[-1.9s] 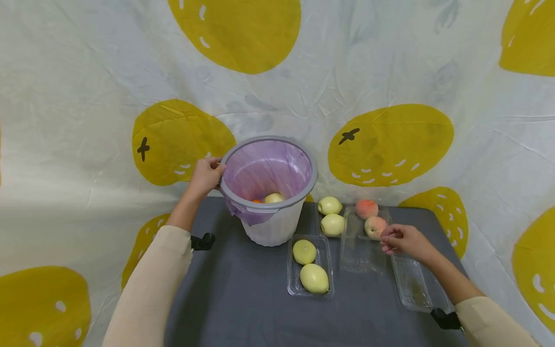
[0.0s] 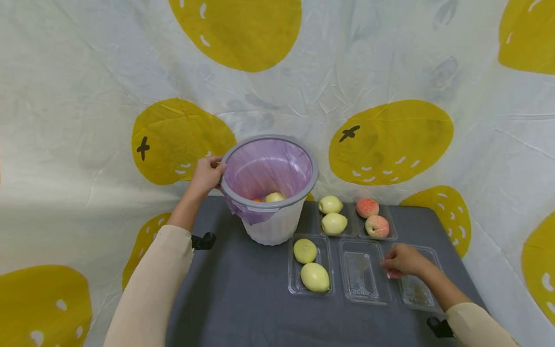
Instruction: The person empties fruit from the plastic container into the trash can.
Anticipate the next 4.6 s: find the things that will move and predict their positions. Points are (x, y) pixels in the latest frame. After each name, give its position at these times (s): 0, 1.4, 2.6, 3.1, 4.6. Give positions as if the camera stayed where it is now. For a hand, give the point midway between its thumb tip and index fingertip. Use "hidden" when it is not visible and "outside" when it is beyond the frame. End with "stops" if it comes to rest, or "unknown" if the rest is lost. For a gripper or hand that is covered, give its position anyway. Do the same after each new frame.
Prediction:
clear plastic container: (310, 265) (310, 265) (312, 266) (312, 266) (336, 239)
round yellow-green lemon: (304, 251) (304, 251) (304, 251) (304, 251) (328, 224)
large pale yellow lemon: (315, 278) (315, 278) (315, 278) (315, 278) (341, 251)
right hand: (392, 269) (343, 249) (332, 264) (333, 262) (360, 235)

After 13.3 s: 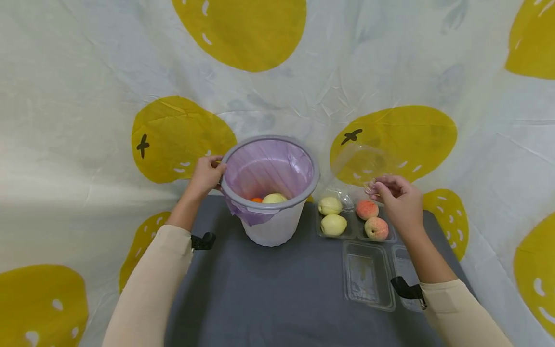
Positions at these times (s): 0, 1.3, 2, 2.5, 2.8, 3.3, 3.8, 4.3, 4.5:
clear plastic container: hidden (324, 250) (314, 267) stops

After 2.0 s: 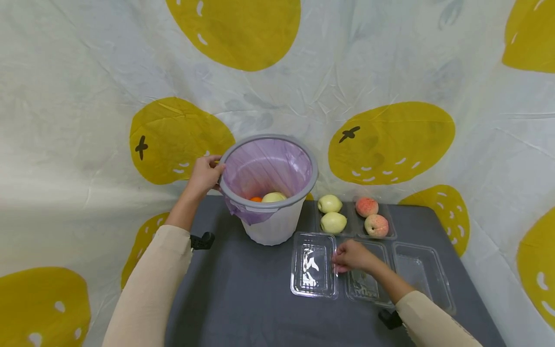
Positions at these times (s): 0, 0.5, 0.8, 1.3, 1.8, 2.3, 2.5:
right hand: (339, 265) (339, 266) (344, 261) (360, 243) (381, 221) (403, 214) (403, 218)

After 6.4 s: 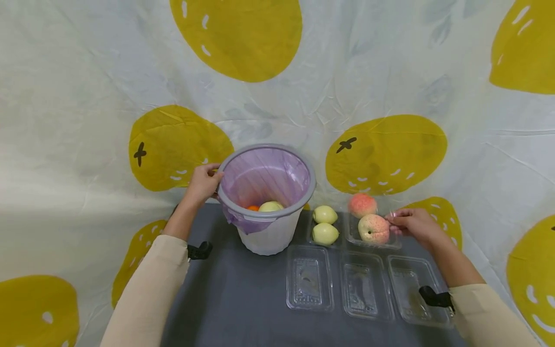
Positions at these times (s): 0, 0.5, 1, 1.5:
clear plastic container: (372, 223) (367, 208) (358, 188) (344, 169)
red-pink peach: (362, 205) (354, 191) (347, 171) (333, 153)
yellow-pink peach: (374, 229) (367, 216) (359, 198) (345, 178)
right hand: (392, 220) (386, 206) (382, 187) (370, 167)

